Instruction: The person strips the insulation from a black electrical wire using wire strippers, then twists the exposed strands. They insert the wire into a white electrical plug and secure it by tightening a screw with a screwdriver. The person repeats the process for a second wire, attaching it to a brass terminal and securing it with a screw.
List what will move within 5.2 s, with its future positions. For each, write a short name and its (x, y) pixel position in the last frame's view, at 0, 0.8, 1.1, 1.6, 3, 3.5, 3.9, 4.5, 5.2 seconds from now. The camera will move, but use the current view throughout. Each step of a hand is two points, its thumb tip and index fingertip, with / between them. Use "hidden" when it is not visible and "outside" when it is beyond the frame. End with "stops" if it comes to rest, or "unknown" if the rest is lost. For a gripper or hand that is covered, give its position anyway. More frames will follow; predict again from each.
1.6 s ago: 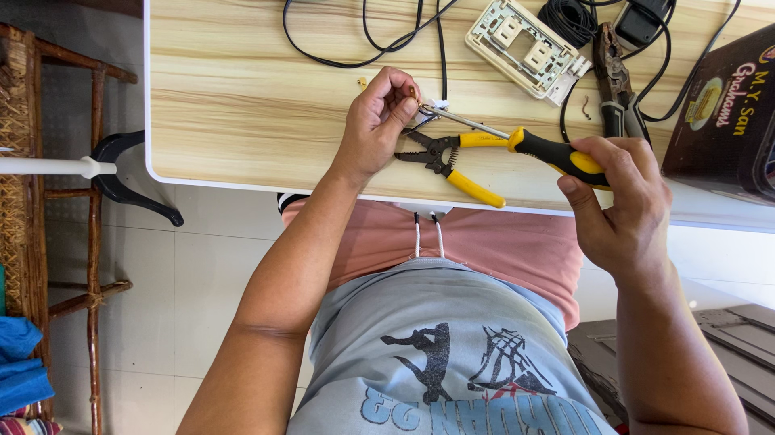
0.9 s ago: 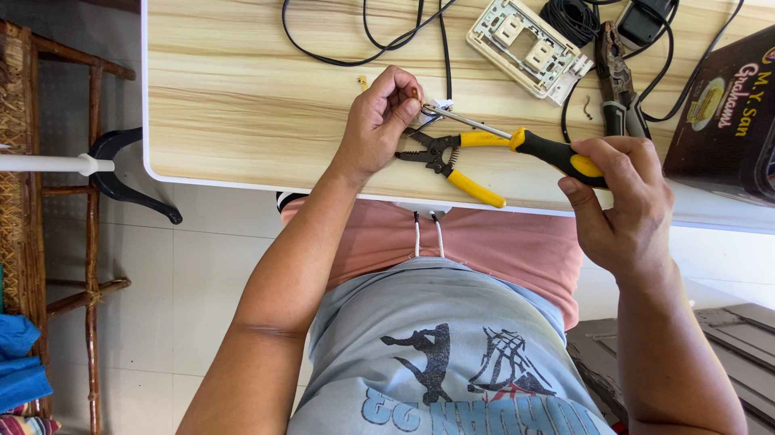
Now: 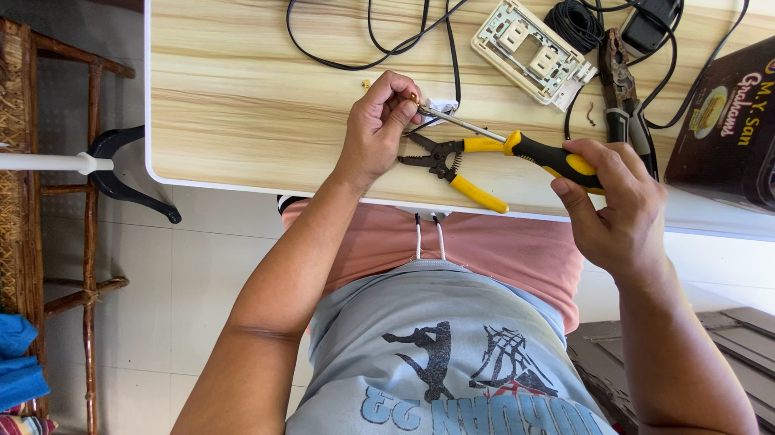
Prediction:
yellow and black screwdriver: (518, 144) (542, 116) (534, 119) stops
white electrical plug: (444, 108) (444, 108) (444, 108) (443, 93) (457, 87) (456, 89) (455, 98) (461, 96) (462, 99)
black electrical cord: (454, 54) (446, 51) (453, 53) (451, 32) (455, 34) (455, 36) stops
brass plug terminal: (413, 98) (398, 101) (411, 113) (415, 83) (431, 83) (430, 86) (431, 91) (441, 85) (440, 91)
left hand: (418, 99)/(416, 102) (394, 98)/(396, 96) (406, 113)/(403, 115) (346, 65)/(341, 54) (412, 98)/(403, 98) (422, 99)/(415, 96) (413, 100)/(408, 103) (422, 107)/(413, 96) (421, 99)/(413, 105)
right hand: (554, 176)/(572, 146) (558, 161)/(578, 140) (472, 142)/(484, 106) (425, 104)/(435, 83) (437, 89)/(439, 85) (435, 93)/(438, 91) (430, 103)/(432, 90) (428, 96)/(431, 92) (428, 102)/(433, 92)

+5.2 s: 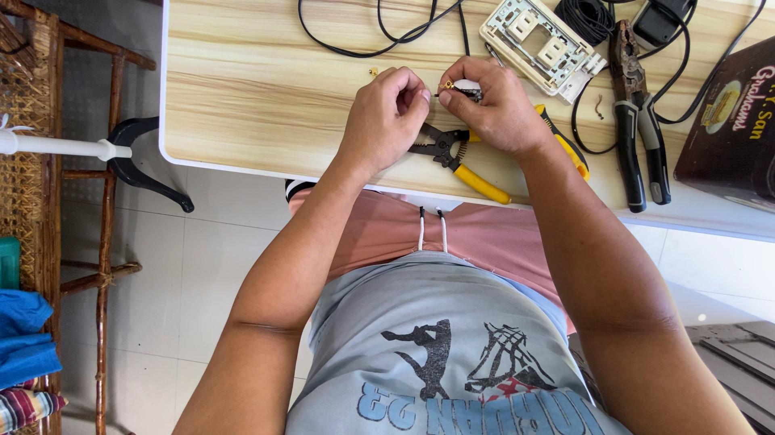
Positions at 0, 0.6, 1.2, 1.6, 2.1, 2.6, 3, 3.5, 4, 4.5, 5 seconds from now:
brass plug terminal: (448, 85) (458, 74) (454, 77) (456, 74) (451, 77) (457, 73) (463, 67) (461, 71) (457, 76) (463, 68) (460, 71)
left hand: (428, 92)/(420, 98) (423, 87)/(415, 89) (426, 100)/(420, 102) (423, 97)/(417, 92) (427, 95)/(425, 101) (426, 93)/(427, 86) (425, 88)/(434, 90) (436, 93)/(434, 96) (438, 96)/(436, 101) (436, 94)/(430, 84) (437, 97)/(430, 89)
right hand: (436, 96)/(441, 86) (442, 89)/(447, 94) (434, 88)/(439, 88) (442, 88)/(448, 95) (429, 88)/(437, 84) (443, 86)/(449, 93) (446, 82)/(447, 92) (444, 88)/(447, 94) (441, 91)/(445, 95) (449, 81)/(450, 93) (447, 84)/(449, 94)

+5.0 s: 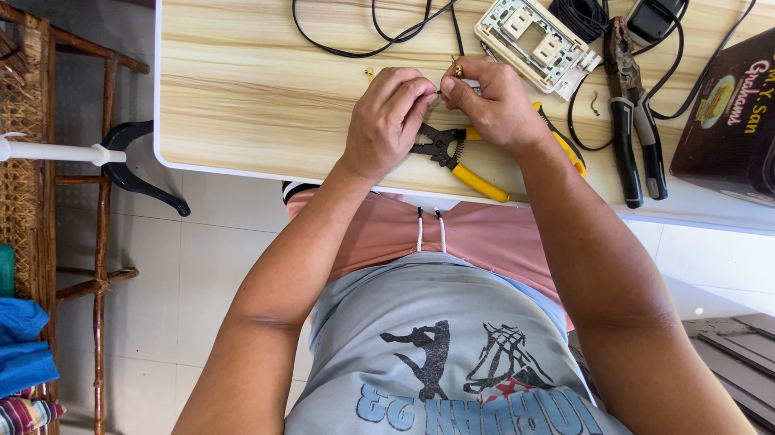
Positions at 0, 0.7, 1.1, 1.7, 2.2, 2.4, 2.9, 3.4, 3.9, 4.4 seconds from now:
brass plug terminal: (369, 74) (369, 74) (369, 74) (369, 74) (369, 74) (370, 79) (386, 69) (414, 85) stops
left hand: (433, 96)/(426, 87) (432, 96)/(428, 91) (431, 96)/(424, 84) (425, 95)/(422, 90) (359, 69)/(374, 63) (362, 74)/(371, 68) (391, 72)/(394, 65) (410, 87)/(413, 79) (416, 89)/(419, 82) (416, 89)/(420, 83)

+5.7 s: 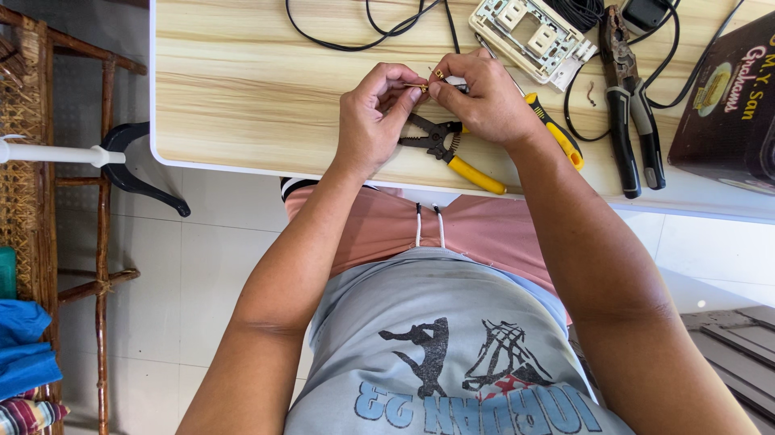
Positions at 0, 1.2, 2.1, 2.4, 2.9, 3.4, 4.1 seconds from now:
white electrical plug: (457, 83) (464, 64) (444, 61) (442, 63) (448, 62) stops
black electrical cord: (453, 29) (445, 14) (454, 11) stops
brass plug terminal: (437, 73) (442, 49) (423, 37) stops
brass plug terminal: (417, 85) (425, 64) (410, 34) (410, 36) (411, 39) stops
left hand: (418, 88)/(418, 80) (429, 73)/(437, 59) (415, 54)/(420, 28) (414, 57)/(420, 33) (422, 61)/(424, 33) (410, 58)/(421, 38) (416, 59)/(414, 26)
right hand: (433, 90)/(435, 84) (454, 70)/(443, 41) (415, 53)/(421, 47) (419, 59)/(426, 43) (434, 62)/(449, 35) (430, 61)/(449, 19) (425, 65)/(427, 38)

